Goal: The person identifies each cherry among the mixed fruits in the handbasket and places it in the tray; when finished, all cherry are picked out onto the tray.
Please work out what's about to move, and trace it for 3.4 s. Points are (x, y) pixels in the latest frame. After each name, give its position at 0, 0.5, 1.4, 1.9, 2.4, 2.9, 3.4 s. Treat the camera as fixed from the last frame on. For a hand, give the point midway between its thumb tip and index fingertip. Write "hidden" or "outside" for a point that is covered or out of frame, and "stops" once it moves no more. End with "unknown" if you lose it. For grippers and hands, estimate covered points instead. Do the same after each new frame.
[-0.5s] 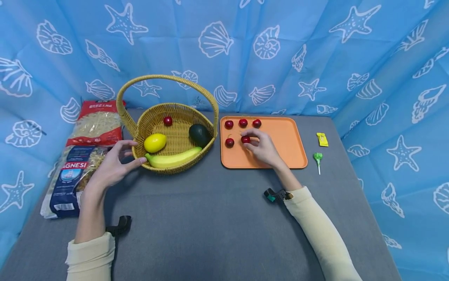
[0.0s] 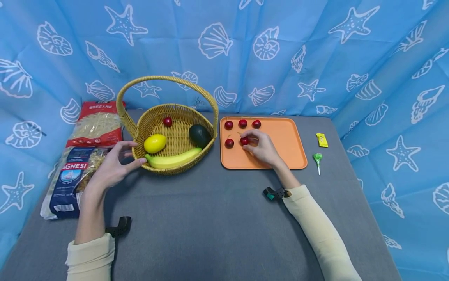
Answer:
red cherry: (168, 122) (168, 122) (168, 122) (168, 122) (168, 122) (167, 119) (182, 129)
right hand: (247, 142) (246, 138) (177, 130) (163, 121) (170, 124) (167, 120) (181, 131)

